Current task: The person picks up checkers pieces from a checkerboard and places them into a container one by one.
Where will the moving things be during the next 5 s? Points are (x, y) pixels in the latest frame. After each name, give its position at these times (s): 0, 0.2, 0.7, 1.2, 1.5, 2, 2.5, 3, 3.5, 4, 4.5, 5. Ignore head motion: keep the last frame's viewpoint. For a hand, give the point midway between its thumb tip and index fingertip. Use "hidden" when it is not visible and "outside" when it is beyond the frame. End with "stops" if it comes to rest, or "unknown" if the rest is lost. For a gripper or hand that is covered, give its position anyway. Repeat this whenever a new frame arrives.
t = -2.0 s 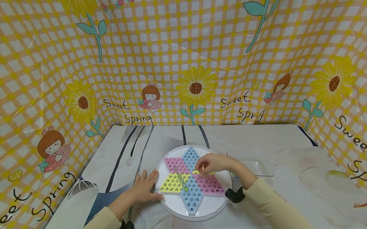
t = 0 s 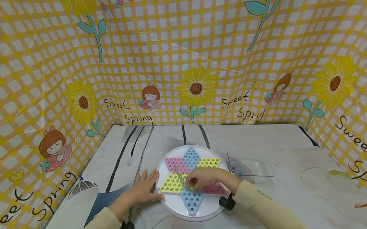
yellow-green glass marble: (191, 189) (193, 186) (197, 180) (204, 173) (211, 169) (218, 166) (227, 163) (239, 161) (246, 164) (245, 174) hidden hidden
right hand: (202, 190) (203, 188) (207, 181) (214, 174) (220, 171) (227, 167) (236, 164) (247, 163) (254, 165) (255, 165) (243, 162) (217, 168)

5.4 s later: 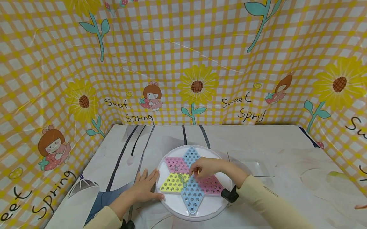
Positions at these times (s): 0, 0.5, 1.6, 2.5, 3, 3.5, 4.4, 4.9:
clear glass marble: (185, 185) (185, 185) (188, 185) (198, 173) (210, 168) (219, 164) (236, 160) (242, 159)
right hand: (203, 177) (197, 184) (197, 186) (208, 174) (219, 168) (228, 165) (245, 160) (250, 160)

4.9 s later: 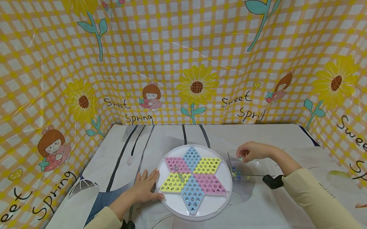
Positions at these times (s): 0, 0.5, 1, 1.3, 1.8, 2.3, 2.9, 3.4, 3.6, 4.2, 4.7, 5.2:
clear glass marble: (182, 180) (182, 180) (182, 180) (182, 180) (182, 180) (182, 180) (183, 180) (185, 181) (187, 181) (190, 177) (195, 173) (203, 167)
right hand: (249, 159) (253, 163) (252, 161) (241, 158) (214, 164) (199, 174) (193, 182) (195, 183) (196, 183) (200, 179) (205, 174) (214, 168)

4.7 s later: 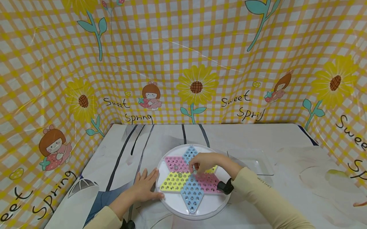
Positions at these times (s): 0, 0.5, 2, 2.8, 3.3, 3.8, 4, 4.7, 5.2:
clear glass marble: (195, 172) (203, 166) (238, 157) (249, 160) hidden hidden hidden hidden hidden
right hand: (205, 173) (213, 167) (248, 159) (258, 162) (252, 157) (227, 156) (218, 158) (201, 165) (192, 172)

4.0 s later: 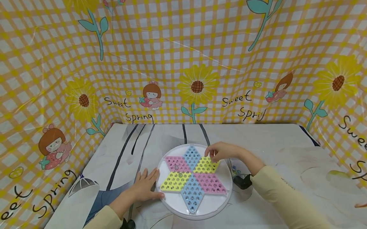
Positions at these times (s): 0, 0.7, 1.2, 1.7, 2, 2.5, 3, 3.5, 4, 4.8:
clear glass marble: (181, 175) (181, 175) (181, 175) (180, 175) (180, 174) (181, 174) (183, 173) (187, 170) (193, 165) (214, 156)
right hand: (218, 158) (201, 165) (193, 173) (191, 175) (191, 176) (191, 176) (193, 174) (197, 171) (204, 165) (224, 158)

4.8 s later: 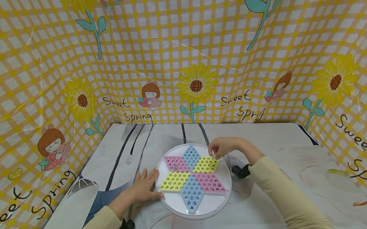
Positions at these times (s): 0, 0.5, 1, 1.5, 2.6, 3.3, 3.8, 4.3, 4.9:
clear glass marble: (213, 156) (227, 154) (236, 152) (241, 154) hidden hidden hidden hidden hidden
right hand: (223, 157) (236, 154) (244, 153) (249, 155) (248, 156) (224, 150) (213, 151) (202, 153) (189, 160)

